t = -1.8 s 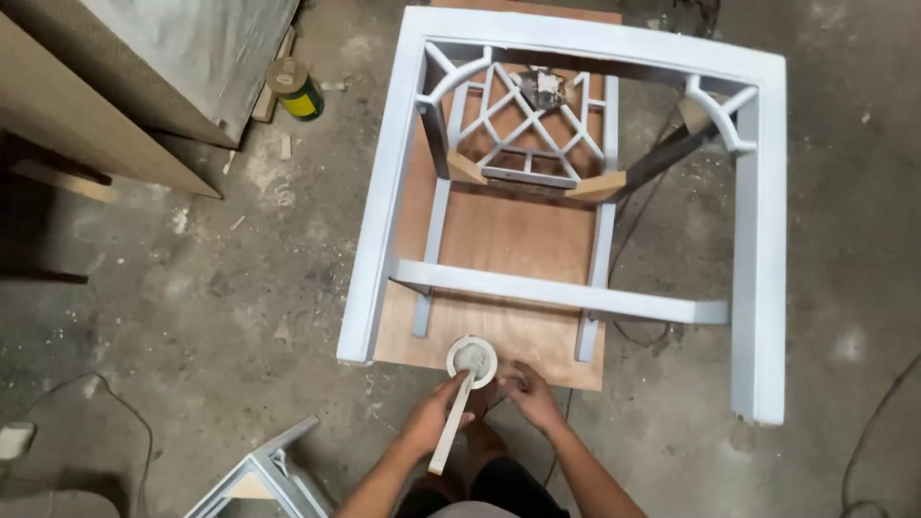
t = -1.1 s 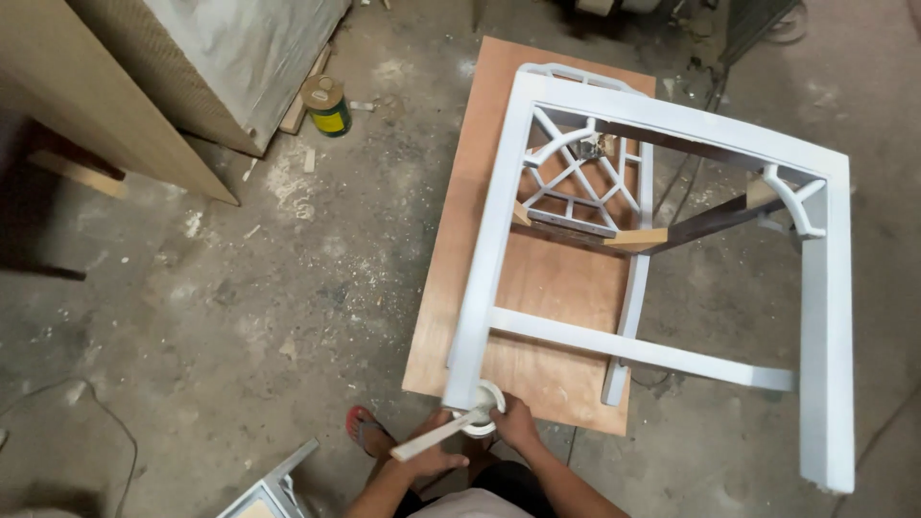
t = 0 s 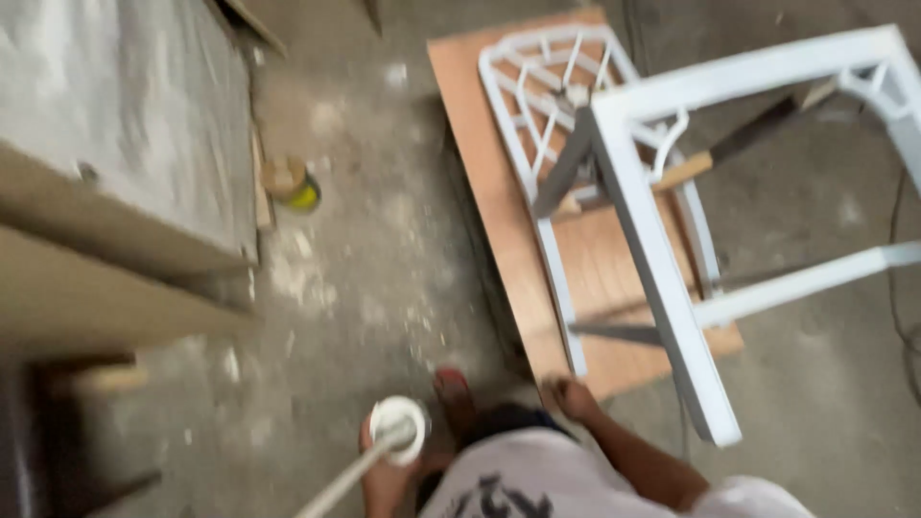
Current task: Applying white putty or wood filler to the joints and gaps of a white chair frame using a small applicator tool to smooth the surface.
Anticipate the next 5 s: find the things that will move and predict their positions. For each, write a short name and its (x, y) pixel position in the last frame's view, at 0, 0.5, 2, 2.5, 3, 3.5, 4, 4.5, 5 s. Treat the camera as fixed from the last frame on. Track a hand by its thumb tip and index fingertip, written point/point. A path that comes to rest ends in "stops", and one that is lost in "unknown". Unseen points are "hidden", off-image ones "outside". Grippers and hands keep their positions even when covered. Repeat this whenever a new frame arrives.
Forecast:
small can of white putty: (397, 429) (337, 316) (500, 173) stops
long wooden stirring stick: (350, 476) (252, 321) (488, 127) (476, 99) stops
putty-stained wide metal scraper: (577, 99) (577, 99) (577, 99) (577, 99) (577, 99) (581, 80) (466, 93) (406, 124) (452, 83)
wide metal scraper with pale wooden grip: hidden hidden hidden hidden hidden hidden (576, 47) (564, 66) (569, 12)
small thin applicator tool: hidden (525, 334) (502, 249) (550, 110) (602, 81) hidden hidden hidden hidden
left hand: (425, 447)/(375, 409) (358, 332)/(317, 291) (477, 167)/(496, 130) (402, 153)/(399, 148) unknown
right hand: (548, 383)/(552, 389) (529, 337)/(532, 339) (500, 256)/(501, 252) (543, 95)/(543, 113) (588, 67)/(602, 95) (587, 67)/(593, 81) (519, 52)/(515, 56) (560, 88)/(575, 75) (561, 36)/(569, 41)

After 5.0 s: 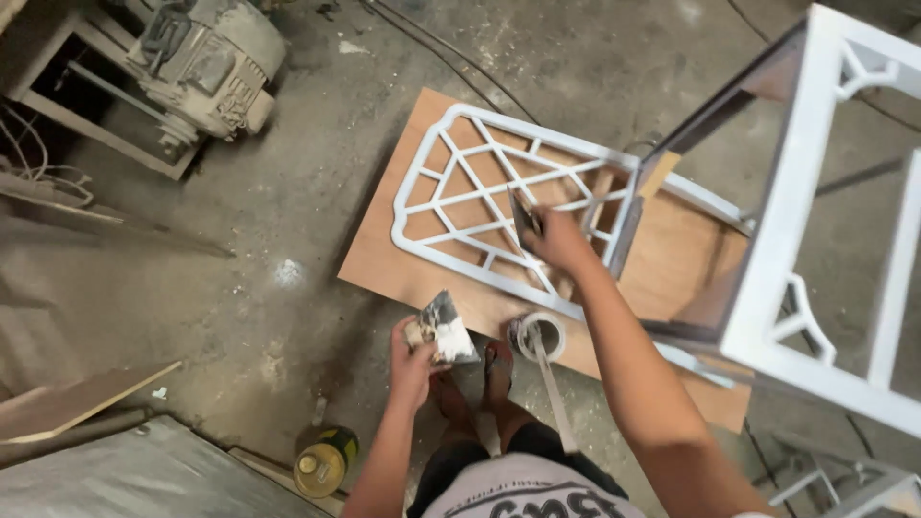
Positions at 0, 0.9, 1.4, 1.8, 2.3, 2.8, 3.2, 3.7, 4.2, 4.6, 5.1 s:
putty-stained wide metal scraper: (443, 331) (541, 422) (550, 370) (537, 361) (531, 365) (539, 358) (531, 397) (539, 393) (533, 413) (577, 380) (573, 371)
wide metal scraper with pale wooden grip: (527, 223) (567, 402) (611, 399) (572, 394) (555, 374) (560, 362) (576, 391) (588, 395) (583, 411) (587, 378) (587, 378)
small thin applicator tool: hidden hidden hidden hidden hidden hidden (600, 367) (613, 368) (606, 387) (591, 363) (592, 363)
left hand: (435, 344)/(411, 318) (550, 430)/(529, 408) (557, 391)/(534, 369) (545, 382)/(541, 378) (539, 387)/(538, 381) (544, 382)/(540, 376) (526, 420)/(523, 407) (534, 394)/(527, 384) (530, 422)/(526, 419) (585, 407)/(579, 378) (581, 399)/(577, 370)
right hand: (526, 235)/(529, 224) (570, 415)/(552, 379) (617, 415)/(608, 399) (571, 402)/(561, 386) (551, 371)/(550, 363) (558, 357)/(564, 348) (567, 369)/(575, 376) (580, 381)/(594, 380) (583, 407)/(591, 402) (583, 390)/(575, 375) (584, 386)/(573, 373)

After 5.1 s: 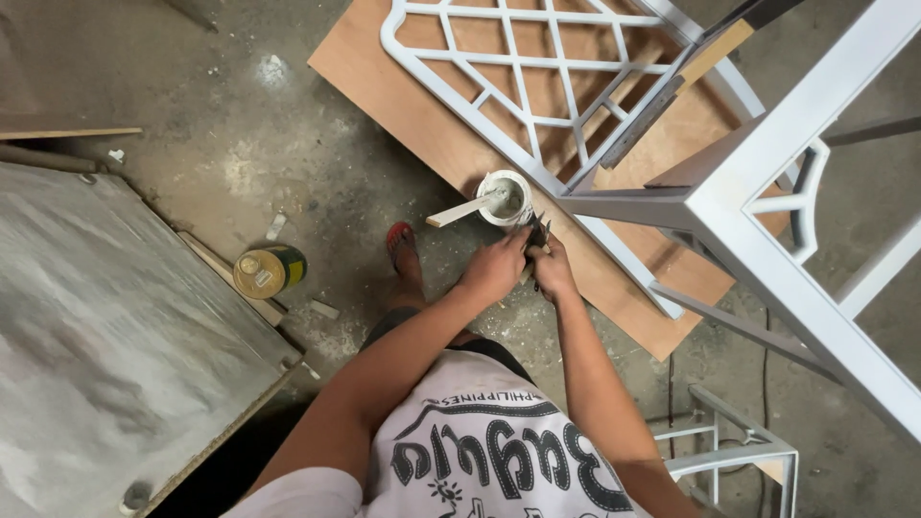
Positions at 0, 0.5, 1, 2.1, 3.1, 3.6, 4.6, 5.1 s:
small can of white putty: (504, 197) (504, 197) (504, 197) (504, 197) (504, 197) (516, 194) (662, 325) (673, 324)
long wooden stirring stick: (463, 209) (463, 209) (463, 209) (463, 209) (463, 209) (486, 238) (611, 361) (609, 371)
putty-stained wide metal scraper: (524, 227) (515, 211) (507, 206) (437, 204) (455, 159) stops
wide metal scraper with pale wooden grip: (535, 242) (535, 232) (530, 236) (564, 256) stops
small thin applicator tool: (547, 230) hidden hidden (592, 298) (549, 374) (516, 427) (634, 423) (655, 322)
left hand: (519, 255)/(527, 227) (513, 226)/(516, 207) (508, 229)/(509, 209) (427, 183)/(419, 178) (486, 228)/(510, 167) (499, 191)/(540, 181) (602, 322)/(647, 288) (600, 316)/(640, 285)
right hand: (529, 249)/(524, 235) (526, 243)/(523, 233) (527, 246)/(530, 213) (585, 295)/(600, 293) (550, 372)/(538, 382) (517, 417)/(504, 440) (632, 430)/(622, 426) (661, 329)/(661, 326)

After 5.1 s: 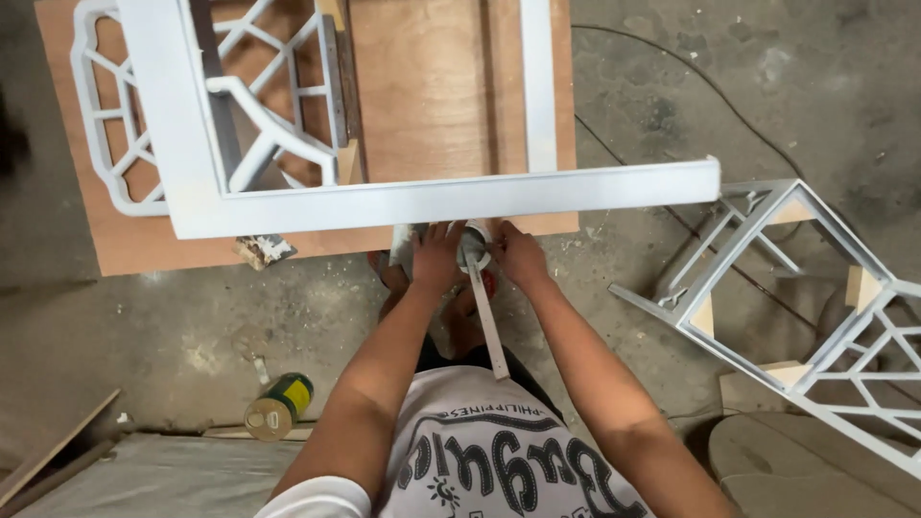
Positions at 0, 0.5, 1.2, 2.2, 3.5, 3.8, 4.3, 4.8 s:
small can of white putty: (473, 248) (453, 242) stops
long wooden stirring stick: (486, 317) (483, 313) (483, 313) (395, 281) (379, 312) (384, 320) (375, 328) (410, 326)
small thin applicator tool: (488, 243) (491, 244) (505, 247) (489, 264) (470, 264) (469, 260) (464, 264) (487, 255)
left hand: (459, 270)/(463, 218) (473, 279)/(459, 235) (471, 275)/(476, 242) (421, 259)/(428, 249) (407, 279)/(418, 271) (411, 286)/(419, 275) (403, 293)/(413, 284) (437, 295)/(440, 285)
right hand: (495, 245)/(498, 240) (490, 245)/(501, 241) (505, 251)/(520, 232) (492, 264)/(492, 264) (468, 266)/(468, 264) (474, 261)/(469, 261) (474, 252)/(471, 256) (485, 252)/(484, 252)

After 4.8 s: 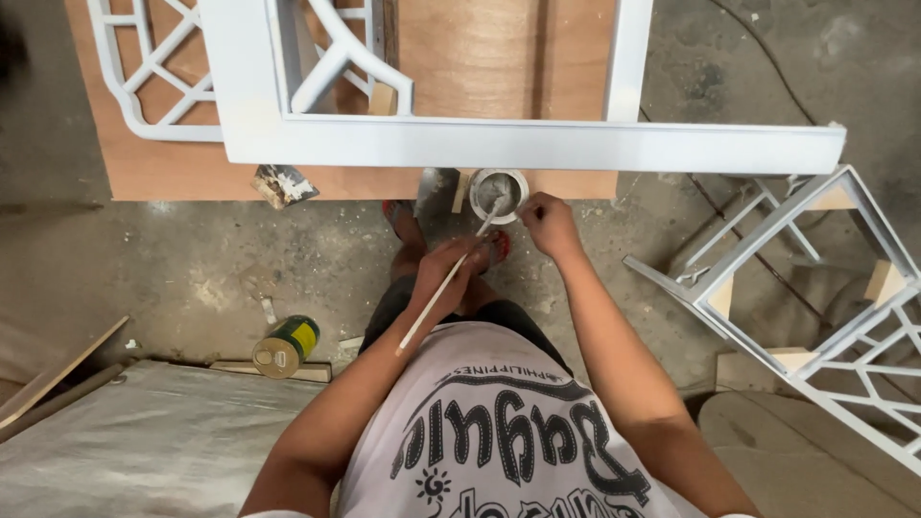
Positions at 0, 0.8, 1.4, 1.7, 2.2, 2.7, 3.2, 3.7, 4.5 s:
long wooden stirring stick: (448, 279) (447, 283) (452, 290) (446, 292) (444, 298) (457, 283) (465, 282) (465, 288) (455, 294)
small thin applicator tool: (527, 213) (518, 203) (505, 225) (500, 217) (513, 209) (521, 208) stops
left hand: (479, 250)/(482, 239) (478, 256)/(484, 245) (487, 260)/(488, 248) (477, 260)/(482, 250) (478, 265)/(485, 255) (483, 241)/(491, 237) (484, 261)/(494, 241) (479, 263)/(494, 254) (480, 270)/(490, 258)
right hand: (525, 209)/(523, 209) (524, 205)/(527, 214) (507, 229)/(510, 230) (501, 216)/(502, 219) (516, 205)/(518, 215) (535, 206)/(540, 209) (527, 217)/(523, 211) (524, 211)/(526, 206) (522, 202)/(526, 202)

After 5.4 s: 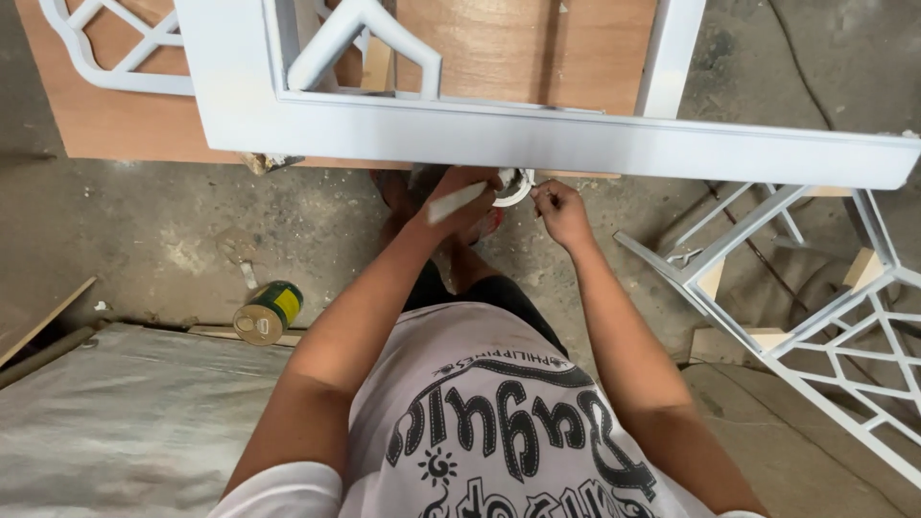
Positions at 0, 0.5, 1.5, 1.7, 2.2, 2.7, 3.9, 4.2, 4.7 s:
long wooden stirring stick: (463, 199) (469, 203) (478, 196) (492, 202) (433, 218) (418, 223) (439, 198) (442, 196) (439, 184)
left hand: (493, 184)/(501, 186) (493, 181)/(503, 175) (502, 177)/(511, 171) (504, 177)/(512, 177) (464, 188)/(473, 178) (449, 197)/(460, 188) (477, 177)/(485, 176) (477, 177)/(487, 178) (477, 165)/(483, 167)
right hand: (537, 190)/(532, 193) (536, 184)/(527, 193) (536, 189)/(527, 195) (535, 187)/(526, 191) (541, 182)/(540, 182) (556, 195)/(551, 189) (534, 207)/(526, 195) (560, 211)/(547, 203) (553, 196)/(553, 205)

